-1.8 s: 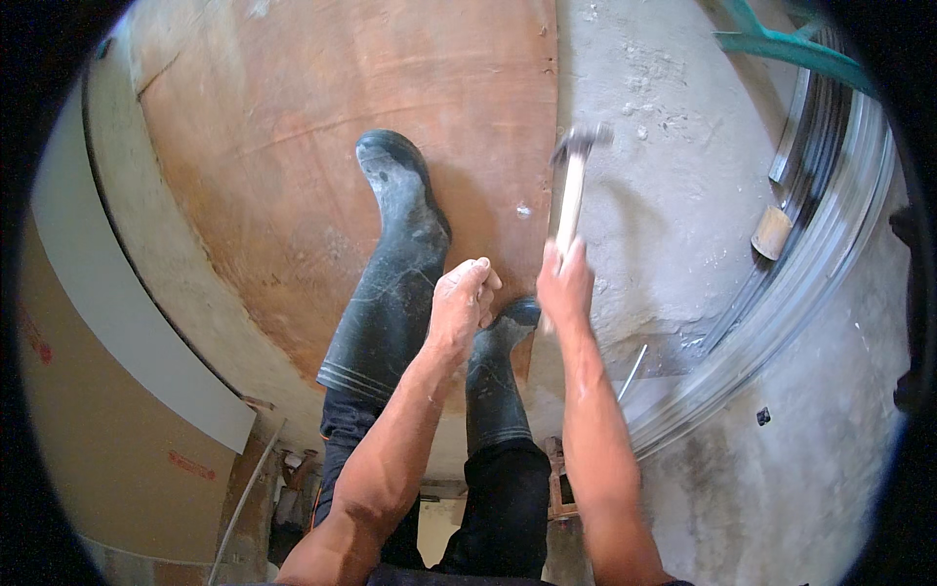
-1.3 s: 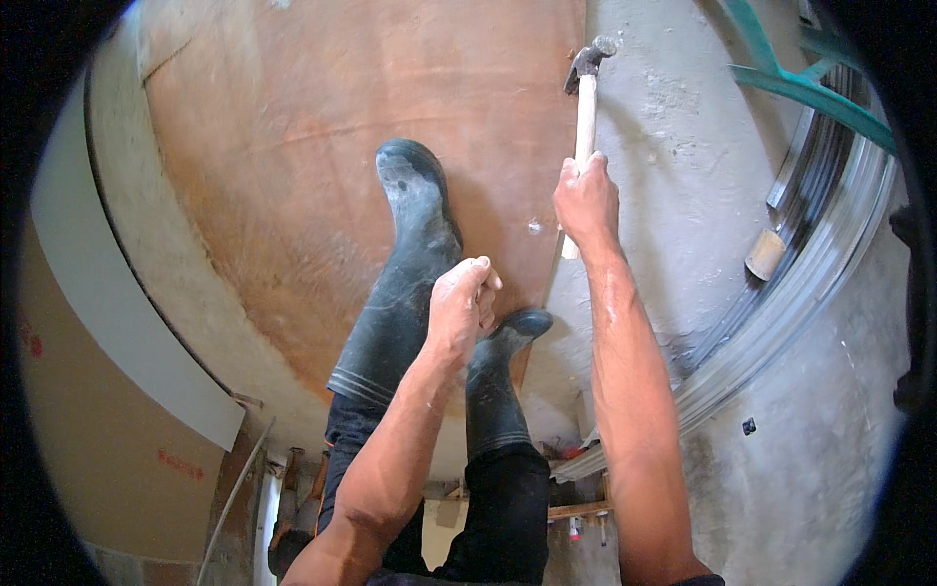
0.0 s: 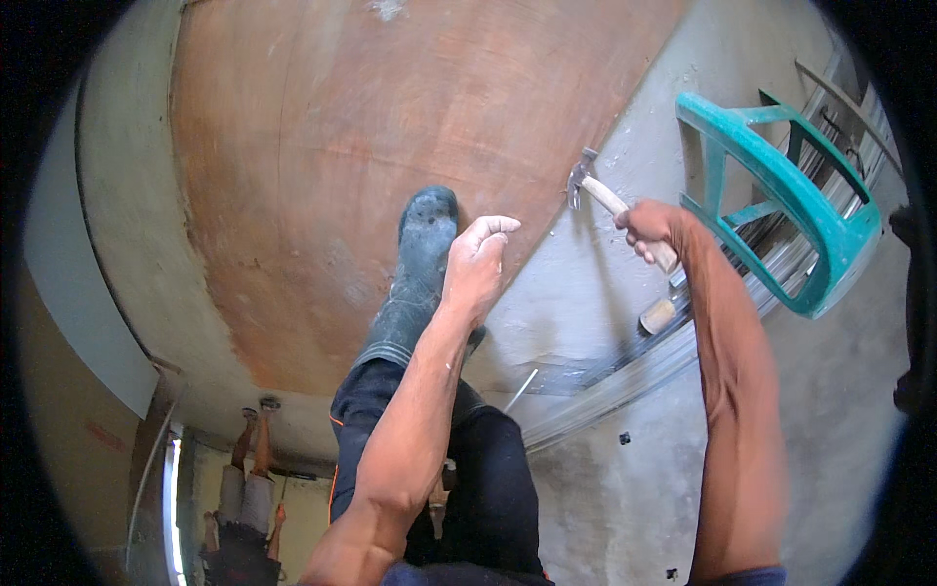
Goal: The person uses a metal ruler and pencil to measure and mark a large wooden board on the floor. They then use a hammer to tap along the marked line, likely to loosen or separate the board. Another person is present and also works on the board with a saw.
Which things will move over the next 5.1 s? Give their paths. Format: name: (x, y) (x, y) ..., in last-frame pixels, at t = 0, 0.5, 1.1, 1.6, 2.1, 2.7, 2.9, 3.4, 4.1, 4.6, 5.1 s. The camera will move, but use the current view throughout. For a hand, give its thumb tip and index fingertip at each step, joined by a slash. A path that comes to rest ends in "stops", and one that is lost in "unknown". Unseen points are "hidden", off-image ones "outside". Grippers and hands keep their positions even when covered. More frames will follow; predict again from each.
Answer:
claw hammer with wooden handle: (612, 204) (611, 232) (649, 260) (733, 302) (872, 264) outside outside outside hidden hidden hidden
left hand: (497, 245)/(512, 236) (505, 209)/(507, 223) (577, 229)/(584, 245) (585, 311)/(584, 331) (823, 243)/(813, 256) (753, 93)/(762, 130) (751, 51)/(769, 86) (758, 11)/(782, 44) (794, 28)/(813, 62) unknown
right hand: (618, 223)/(622, 232) (624, 258)/(616, 267) (651, 293)/(640, 298) (730, 355)/(725, 344) (859, 341)/(858, 292) (768, 5)/outside outside outside unknown

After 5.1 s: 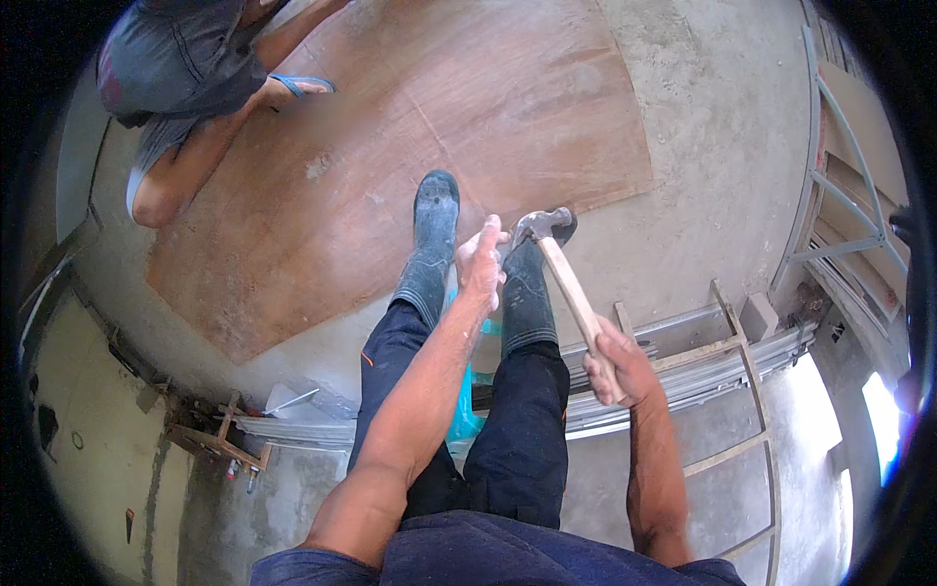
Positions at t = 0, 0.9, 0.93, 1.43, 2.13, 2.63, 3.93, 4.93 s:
claw hammer with wooden handle: (571, 290) (659, 380) (661, 378) (687, 281) (597, 197) (588, 193) (649, 237) (630, 224)
left hand: (495, 225)/(503, 245) (577, 480)/(570, 486) (580, 477)/(571, 485) (442, 429)/(448, 439) (380, 387)/(390, 381) (411, 399)/(413, 390) (380, 403)/(390, 397) (412, 420)/(425, 417)
right hand: (604, 336)/(587, 315) (658, 382)/(650, 387) (659, 380)/(653, 386) (686, 318)/(695, 307) (670, 265)/(671, 238) (665, 262)/(665, 233) (652, 266)/(656, 249) (634, 234)/(641, 242)

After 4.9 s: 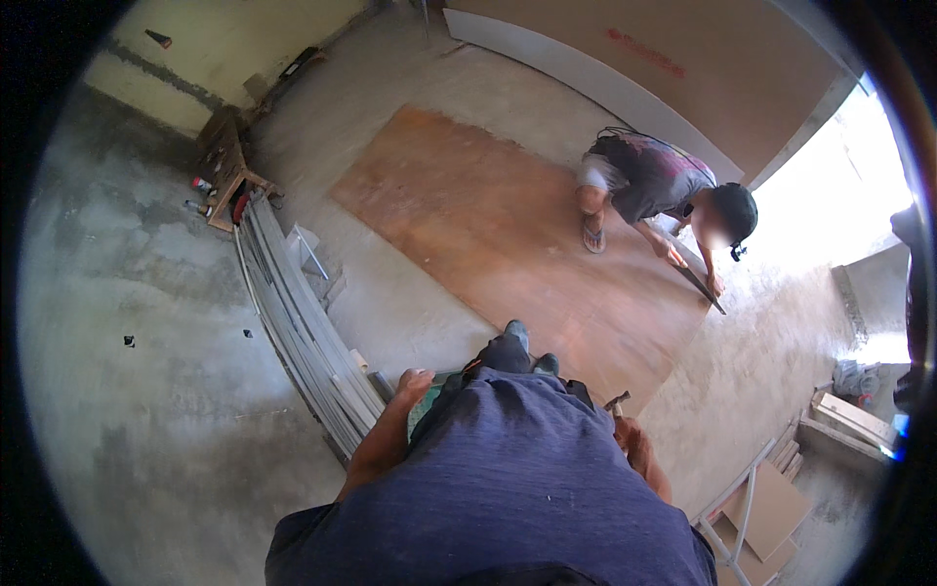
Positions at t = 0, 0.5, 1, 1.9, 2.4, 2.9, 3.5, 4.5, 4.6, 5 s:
claw hammer with wooden handle: (618, 412) (611, 369) (599, 357) (532, 167) (512, 135) (433, 147) (402, 161) (379, 226) (383, 221) (386, 210)
left hand: (431, 374)/(429, 384) (418, 356)/(417, 365) (402, 260)/(402, 271) (366, 155)/(361, 158) (383, 97)/(377, 101) (371, 92)/(366, 98) (399, 74)/(394, 78) (364, 105)/(357, 104) (369, 102)/(361, 101) (386, 94)/(379, 95)
right hand: (617, 415)/(612, 426) (611, 376)/(610, 386) (595, 366)/(596, 381) (521, 173)/(532, 180) (500, 139)/(508, 143) (419, 150)/(417, 155) (392, 161)/(389, 169) (370, 222)/(368, 224) (374, 216)/(372, 221) (376, 205)/(377, 216)

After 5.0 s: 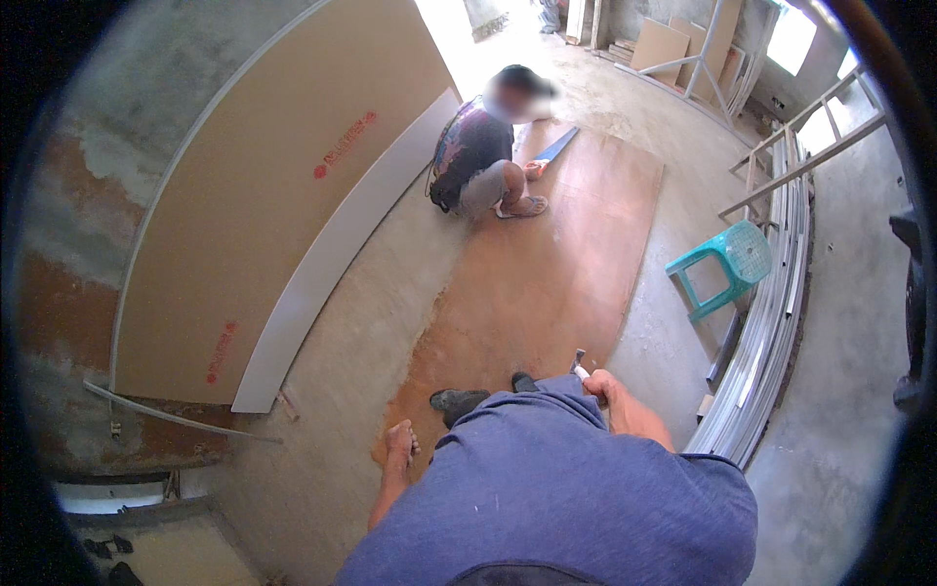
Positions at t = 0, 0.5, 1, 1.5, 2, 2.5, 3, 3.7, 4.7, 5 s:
claw hammer with wooden handle: (584, 375) (599, 382) (589, 386) (597, 415) (563, 459) (554, 466) (550, 401) (538, 289) (553, 322) (483, 346)
left hand: (407, 422)/(410, 431) (412, 425)/(413, 436) (409, 428)/(413, 439) (410, 435)/(403, 441) (391, 442)/(388, 448) (385, 435)/(382, 437) (391, 493)/(397, 500) (573, 483)/(589, 484) (473, 506)/(478, 509) (387, 489)/(394, 497)
right hand: (582, 387)/(590, 389) (596, 390)/(597, 398) (586, 394)/(594, 398) (594, 422)/(595, 430) (563, 465)/(561, 472) (550, 472)/(554, 479) (603, 398)/(610, 394) (547, 292)/(547, 282) (558, 341)/(558, 331) (492, 352)/(498, 340)

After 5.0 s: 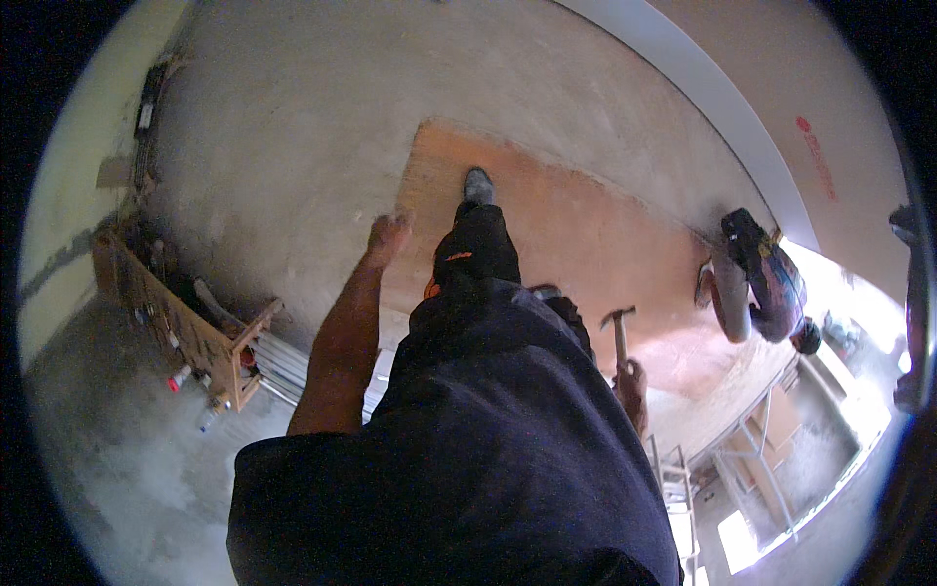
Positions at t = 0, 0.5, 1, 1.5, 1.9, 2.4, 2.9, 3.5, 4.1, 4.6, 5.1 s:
claw hammer with wooden handle: (621, 343) (650, 292) (628, 247) (595, 190) (603, 194) (609, 201) (648, 225) (641, 219) (657, 217) (657, 237) (623, 229)
left hand: (413, 223)/(401, 226) (422, 182)/(405, 194) (500, 192)/(484, 211) (552, 179)/(541, 177) (587, 174)/(576, 174) (584, 184)/(580, 190) (603, 221)/(602, 225) (583, 218)/(584, 227) (581, 209)/(583, 218) (596, 208)/(594, 214) (609, 198)/(603, 206)
right hand: (619, 363)/(625, 358) (633, 322)/(629, 326) (622, 255)/(618, 261) (580, 190)/(575, 193) (596, 200)/(589, 203) (613, 216)/(602, 217) (637, 230)/(632, 235) (625, 227)/(625, 234) (660, 227)/(654, 234) (673, 251)/(661, 256) (630, 245)/(617, 248)

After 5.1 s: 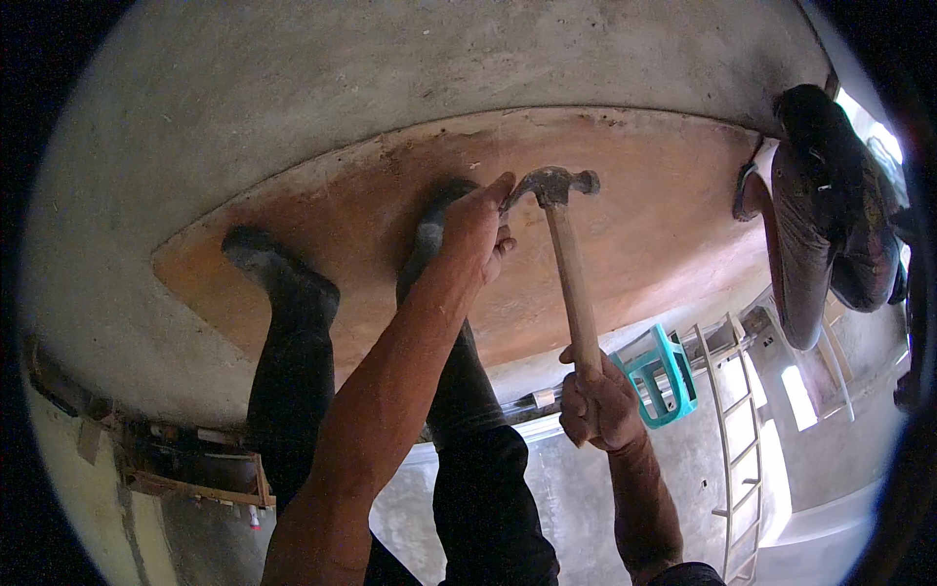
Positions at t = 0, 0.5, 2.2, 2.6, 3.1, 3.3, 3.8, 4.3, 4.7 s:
claw hammer with wooden handle: (572, 278) (641, 184) (666, 181) (608, 256) (473, 306) (465, 288) (455, 183) (473, 215) (485, 261)
left hand: (509, 172)/(503, 197) (510, 213)/(485, 230) (501, 198)/(492, 234) (480, 196)/(496, 216) (418, 201)/(419, 216) (396, 185)/(402, 204) (372, 213)/(389, 230) (411, 186)/(413, 178) (430, 175)/(441, 186)
right hand: (594, 363)/(563, 356) (613, 223)/(601, 230) (701, 231)/(682, 229) (637, 327)/(617, 326) (484, 378)/(467, 372) (477, 361)/(457, 354) (419, 227)/(420, 242) (467, 285)/(463, 261) (522, 316)/(497, 319)

